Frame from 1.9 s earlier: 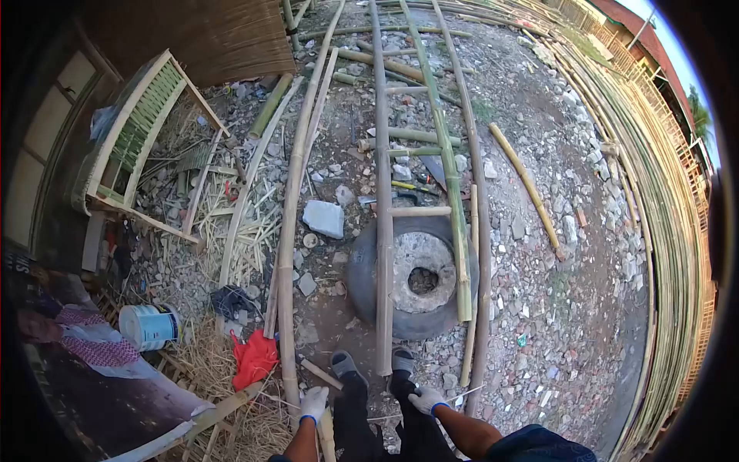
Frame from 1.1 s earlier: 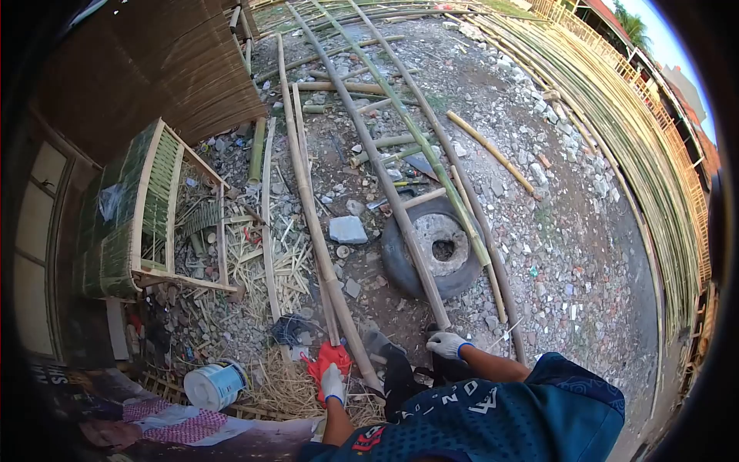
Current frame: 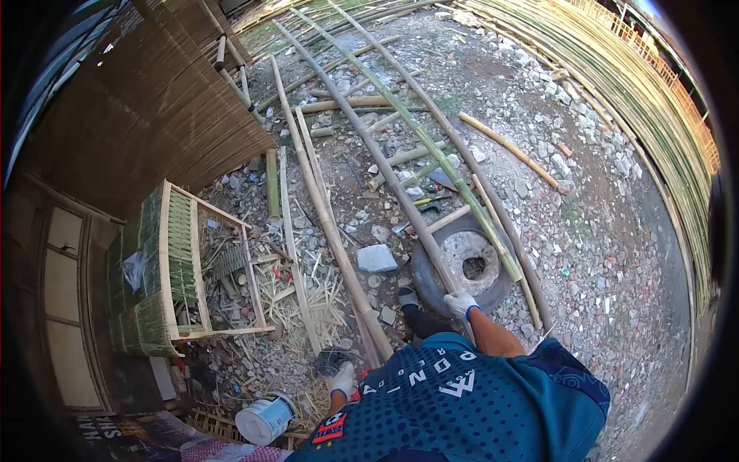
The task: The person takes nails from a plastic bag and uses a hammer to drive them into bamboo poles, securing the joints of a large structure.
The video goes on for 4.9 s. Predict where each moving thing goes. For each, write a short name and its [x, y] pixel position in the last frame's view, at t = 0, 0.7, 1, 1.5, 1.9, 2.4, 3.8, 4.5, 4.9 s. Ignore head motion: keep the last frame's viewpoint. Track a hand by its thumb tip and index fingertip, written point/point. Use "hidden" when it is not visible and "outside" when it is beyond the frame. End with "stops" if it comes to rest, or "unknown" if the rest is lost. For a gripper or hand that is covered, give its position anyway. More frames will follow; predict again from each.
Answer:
clear plastic bag of nails: [134, 270] [134, 270] [134, 270] [134, 270] [134, 270] [135, 267] [207, 153] [356, 93] [415, 73]
left hand: [351, 362]/[354, 367] [326, 319]/[327, 318] [309, 308]/[314, 312] [179, 239]/[180, 245] [139, 255]/[137, 263] [131, 274]/[136, 280] [180, 150]/[182, 148] [343, 95]/[343, 93] [406, 76]/[406, 76]
right hand: [444, 298]/[447, 302] [456, 293]/[456, 300] [433, 257]/[435, 264] [245, 191]/[250, 192] [173, 229]/[174, 229] [278, 174]/[287, 172] [312, 233]/[316, 241] [334, 103]/[344, 99] [402, 89]/[409, 88]

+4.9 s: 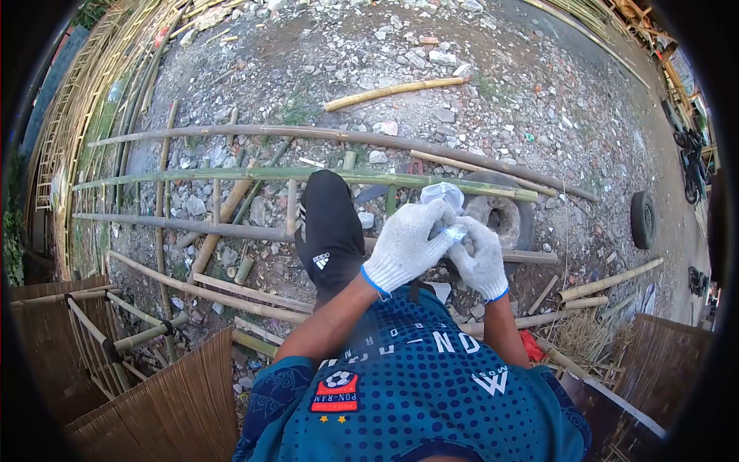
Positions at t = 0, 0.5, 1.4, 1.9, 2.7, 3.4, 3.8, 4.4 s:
clear plastic bag of nails: [443, 203] [448, 80] outside [326, 48] [439, 117] [437, 118] [407, 113] [252, 63]
yellow-handled hammer: [403, 219] [403, 219] [403, 219] [403, 219] [403, 219] [403, 219] [377, 130] outside
left hand: [458, 233]/[446, 225] [448, 76]/[446, 79] outside/[335, 1] [343, 36]/[340, 39] [437, 93]/[439, 95] [446, 98]/[444, 95] [412, 88]/[414, 89] [260, 53]/[271, 55]
right hand: [446, 242]/[448, 229] [448, 93]/[448, 96] [345, 5]/[341, 9] [339, 31]/[335, 34] [380, 128]/[378, 130] [410, 201]/[406, 205] [384, 116]/[379, 119] outside/[315, 2]

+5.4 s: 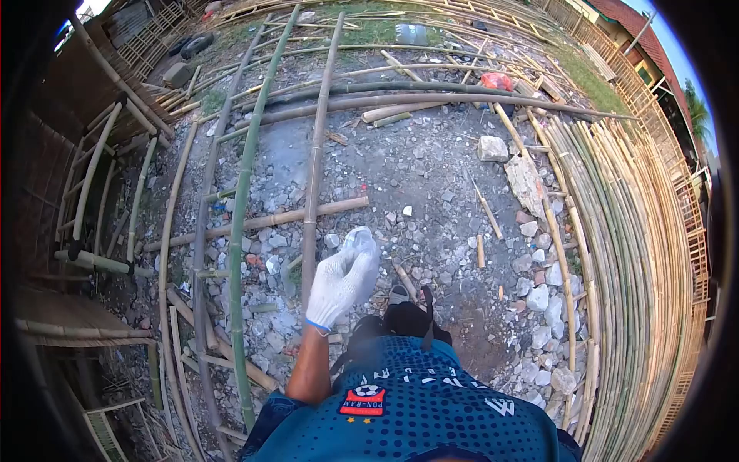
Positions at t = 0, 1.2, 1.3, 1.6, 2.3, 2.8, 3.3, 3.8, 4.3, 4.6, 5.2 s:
clear plastic bag of nails: [360, 245] [312, 6] outside outside outside outside outside outside outside outside [298, 11]
yellow-handled hammer: hidden hidden [390, 72] outside outside outside outside outside outside outside [295, 11]
left hand: [367, 256]/[366, 262] [315, 4]/[316, 10] outside/[311, 1] outside outside outside outside outside outside outside [301, 10]/[300, 11]
right hand: [442, 380]/[447, 387] [402, 114]/[413, 123] [388, 78]/[398, 86] outside outside outside outside outside outside outside [298, 9]/[298, 10]

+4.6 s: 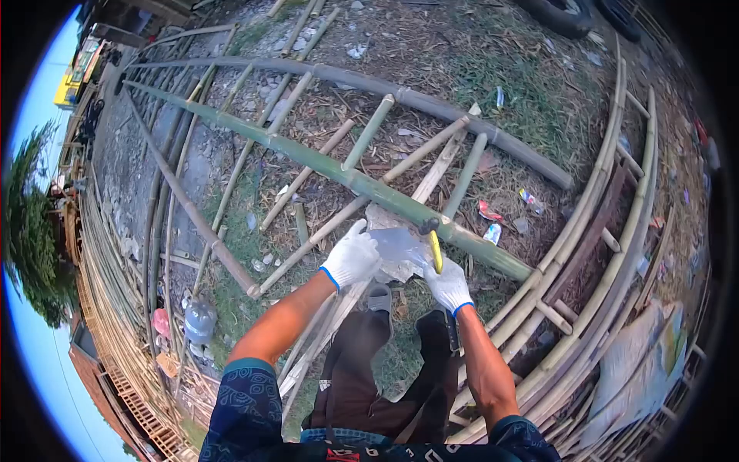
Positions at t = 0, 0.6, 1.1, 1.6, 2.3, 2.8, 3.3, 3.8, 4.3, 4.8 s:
clear plastic bag of nails: [396, 251] [406, 224] [415, 232] [416, 236] [395, 221] [390, 220] [396, 224] [391, 230] stops
yellow-handled hammer: [436, 254] [430, 230] [427, 236] [428, 247] [432, 252] [401, 229] [405, 234] [429, 250] [444, 244] [464, 246]
left hand: [376, 262]/[366, 263] [402, 243]/[403, 240] [404, 229]/[404, 229] [407, 228]/[403, 223] [397, 235]/[395, 228] [393, 243]/[393, 237] [391, 229]/[392, 226] [404, 247]/[404, 243] [430, 250]/[432, 244] [441, 224]/[443, 219]
right hand: [426, 264]/[434, 269] [423, 240]/[430, 240] [418, 245]/[423, 246] [419, 255]/[425, 257] [421, 260]/[425, 255] [400, 237]/[397, 223] [407, 240]/[406, 223] [417, 253]/[421, 244] [434, 249]/[439, 243] [461, 255]/[467, 245]

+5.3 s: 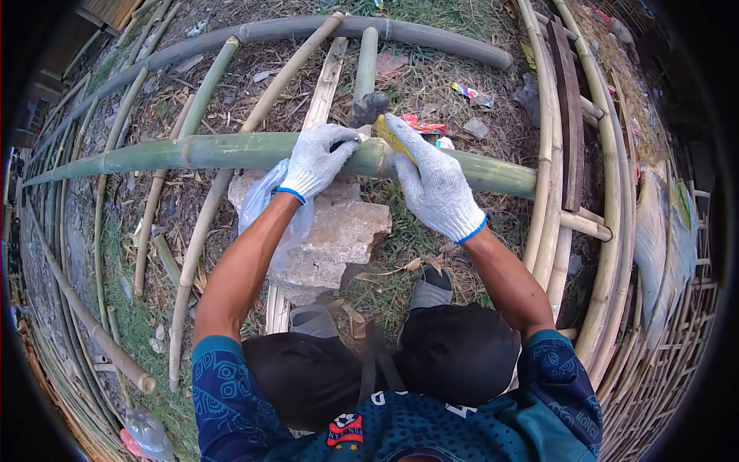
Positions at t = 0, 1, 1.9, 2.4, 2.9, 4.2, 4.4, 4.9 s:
clear plastic bag of nails: [273, 208] [273, 208] [273, 208] [257, 225] [280, 199] [280, 204] [279, 205] [269, 205]
yellow-handled hammer: [390, 136] [392, 120] [374, 120] [378, 142] [374, 147] [287, 185] [305, 191] [391, 189]
left hand: [355, 147]/[355, 139] [344, 148]/[342, 127] [338, 153]/[340, 135] [222, 167]/[240, 188] [272, 217]/[263, 204] [270, 194]/[264, 194] [268, 195]/[262, 195] [248, 215]/[244, 209]
right hand: [402, 160]/[394, 118] [407, 152]/[397, 105] [393, 150]/[383, 104] [391, 162]/[381, 128] [386, 169]/[378, 134] [285, 202]/[298, 190] [306, 210]/[314, 196] [383, 205]/[379, 195]

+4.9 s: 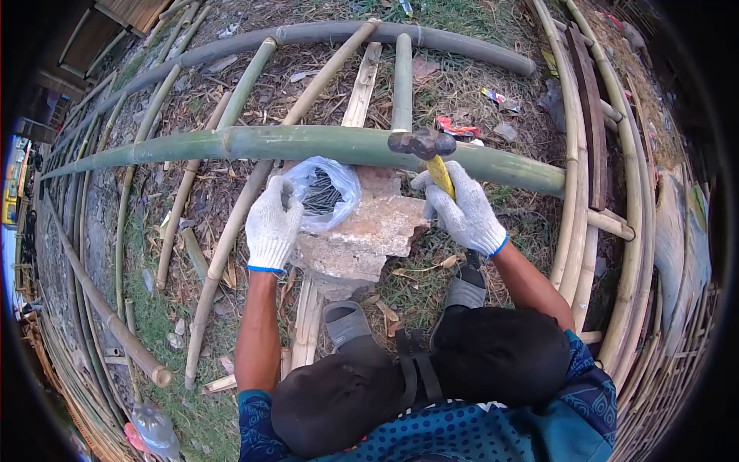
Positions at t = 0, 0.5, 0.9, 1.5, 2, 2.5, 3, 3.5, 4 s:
yellow-handled hammer: [439, 176] [464, 155] [463, 157] [439, 153] [424, 154] [442, 130] [428, 105] [417, 109] [413, 94]
small metal nail: hidden hidden [389, 129] [418, 163] [406, 155] [394, 128] stops
left hand: [292, 201]/[288, 194] [386, 128]/[387, 125] [386, 124]/[390, 120] [414, 162]/[415, 157] [403, 159]/[402, 155] [392, 129]/[388, 127] stops
right hand: [432, 190]/[426, 182] [459, 165]/[451, 164] [459, 168]/[453, 166] [423, 165]/[428, 157] [409, 164]/[414, 166] [437, 137]/[441, 129] [434, 121]/[426, 85] [429, 120]/[418, 92] [426, 113]/[411, 85]

